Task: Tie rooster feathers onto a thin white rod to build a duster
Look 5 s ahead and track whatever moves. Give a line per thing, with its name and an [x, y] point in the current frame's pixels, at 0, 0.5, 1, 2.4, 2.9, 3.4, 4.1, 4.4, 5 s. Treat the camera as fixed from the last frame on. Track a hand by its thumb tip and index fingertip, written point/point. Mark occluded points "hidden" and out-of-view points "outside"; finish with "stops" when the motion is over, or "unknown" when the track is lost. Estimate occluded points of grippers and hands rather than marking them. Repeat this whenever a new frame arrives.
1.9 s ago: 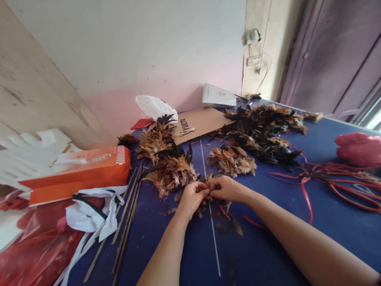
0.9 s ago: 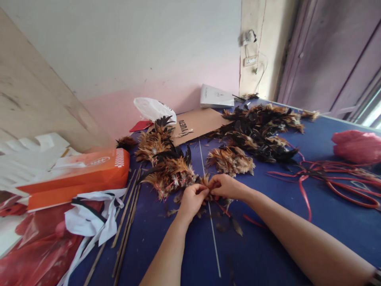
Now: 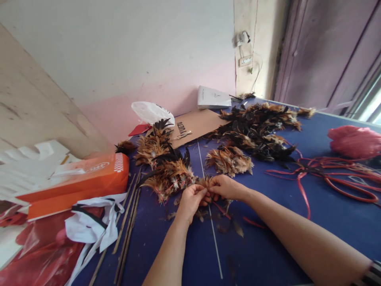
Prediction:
small bundle of brown feathers: [206, 191] [205, 190] [206, 189] [206, 190] [206, 190] [206, 191] [203, 191] [202, 189] [198, 187]
short red plastic tie: [221, 209] [219, 209] [219, 209] [220, 209] [220, 210] [218, 208] [217, 205] [216, 203] [214, 201]
left hand: [208, 189]/[205, 191] [208, 190]/[204, 190] [209, 194]/[208, 191] [208, 195]/[208, 196] [210, 198]/[207, 196] [209, 198]/[210, 195] [206, 192]/[210, 193] [204, 193]/[207, 195] [204, 189]/[203, 192]
right hand: [211, 190]/[211, 193] [213, 193]/[210, 192] [218, 191]/[216, 195] [217, 195]/[212, 197] [217, 197]/[213, 200] [216, 194]/[208, 195] [213, 192]/[207, 195] [217, 189]/[214, 191] [216, 187]/[213, 187]

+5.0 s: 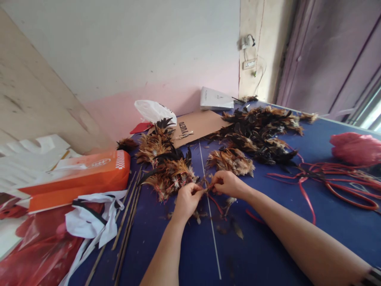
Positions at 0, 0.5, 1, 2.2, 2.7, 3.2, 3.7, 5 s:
small bundle of brown feathers: [199, 187] [187, 172] [182, 176] [180, 182] [180, 182] [180, 182] hidden hidden
short red plastic tie: [215, 202] [212, 198] [211, 199] [211, 199] [199, 180] [218, 184] [220, 182] [229, 226]
left hand: [205, 189]/[204, 192] [193, 181]/[191, 182] [170, 176]/[168, 174] [167, 175]/[168, 171] [173, 176]/[174, 172] [176, 176]/[178, 173] [204, 185]/[207, 183] [214, 193]/[220, 193]
right hand: [217, 187]/[214, 188] [212, 185]/[208, 184] [216, 175]/[213, 175] [242, 206]/[240, 212] [203, 200]/[198, 201] [226, 170]/[226, 171] [234, 172]/[233, 173] [248, 157]/[248, 157]

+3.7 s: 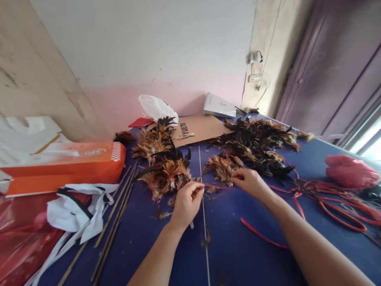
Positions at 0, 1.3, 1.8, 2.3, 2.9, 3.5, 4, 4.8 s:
short red plastic tie: [218, 188] [221, 233] stops
left hand: [202, 189]/[205, 188] [211, 199]/[217, 199] [212, 200]/[218, 202] [214, 199]/[218, 199] stops
right hand: [233, 180]/[231, 181] [249, 166]/[248, 167] [243, 174]/[243, 175] [245, 167]/[244, 169] [241, 178]/[244, 181] [247, 173]/[246, 169] [249, 172]/[244, 166] [239, 173]/[242, 175]

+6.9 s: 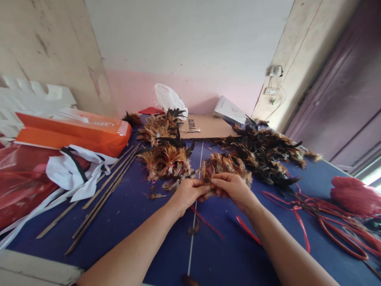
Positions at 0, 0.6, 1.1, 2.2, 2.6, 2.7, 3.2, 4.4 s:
tuft of reddish-brown feathers: [209, 180] [202, 174] [207, 178] [202, 176] [206, 176] [207, 176] [211, 176] [206, 176]
left hand: [212, 187]/[212, 189] [207, 179]/[208, 179] [212, 188]/[213, 189] [205, 181]/[207, 180] [210, 185]/[213, 184] [211, 187]/[213, 185] [212, 189]/[214, 189] [210, 186]/[212, 185]
right hand: [213, 180]/[212, 181] [211, 178]/[213, 184] [213, 179]/[216, 185] [218, 175]/[221, 181] [214, 176]/[216, 182] [214, 177]/[216, 183] [215, 177]/[217, 183] [211, 180]/[214, 183]

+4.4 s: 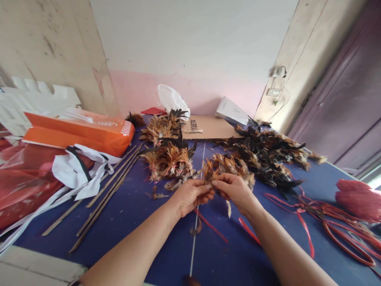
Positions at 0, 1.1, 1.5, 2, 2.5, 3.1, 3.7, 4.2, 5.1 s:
tuft of reddish-brown feathers: [209, 176] [202, 176] [202, 175] [205, 175] [204, 174] [215, 180] stops
left hand: [212, 186]/[214, 186] [206, 180]/[207, 181] [207, 182]/[209, 182] [209, 183]/[213, 184] [210, 182]/[213, 184] [219, 195]/[220, 200] [214, 188]/[217, 190] [216, 190]/[216, 195] [218, 195]/[218, 199]
right hand: [213, 181]/[216, 184] [210, 188]/[206, 187] [210, 189]/[210, 187] [209, 189]/[214, 188] [212, 184]/[214, 182] [211, 187]/[211, 188] [216, 182]/[218, 186] [214, 185]/[216, 188] [213, 188]/[212, 188]

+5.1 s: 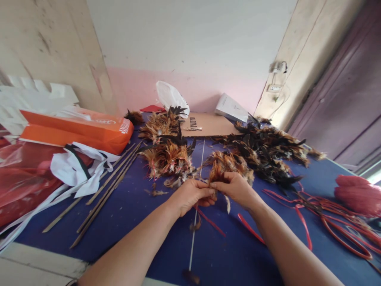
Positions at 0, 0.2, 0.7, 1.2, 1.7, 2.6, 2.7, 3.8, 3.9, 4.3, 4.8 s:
tuft of reddish-brown feathers: [215, 176] [213, 176] [203, 173] [203, 173] [203, 171] [199, 169] [200, 169] [208, 172] [207, 171] [210, 173] [201, 168]
left hand: [217, 192]/[217, 196] [217, 192]/[215, 196] [207, 178]/[209, 178] [210, 182]/[213, 183] [209, 180]/[212, 179] [206, 175]/[208, 176] [205, 174]/[206, 175] [212, 184]/[212, 185] [211, 182]/[212, 182] [215, 182]/[216, 186] [206, 175]/[207, 174]
right hand: [212, 184]/[211, 184] [211, 183]/[210, 184] [207, 190]/[206, 169] [210, 187]/[208, 173] [213, 179]/[210, 173] [225, 185]/[228, 190] [227, 197]/[236, 201] [215, 176]/[215, 179] [216, 174]/[216, 178] [213, 179]/[214, 182] [237, 180]/[234, 181]

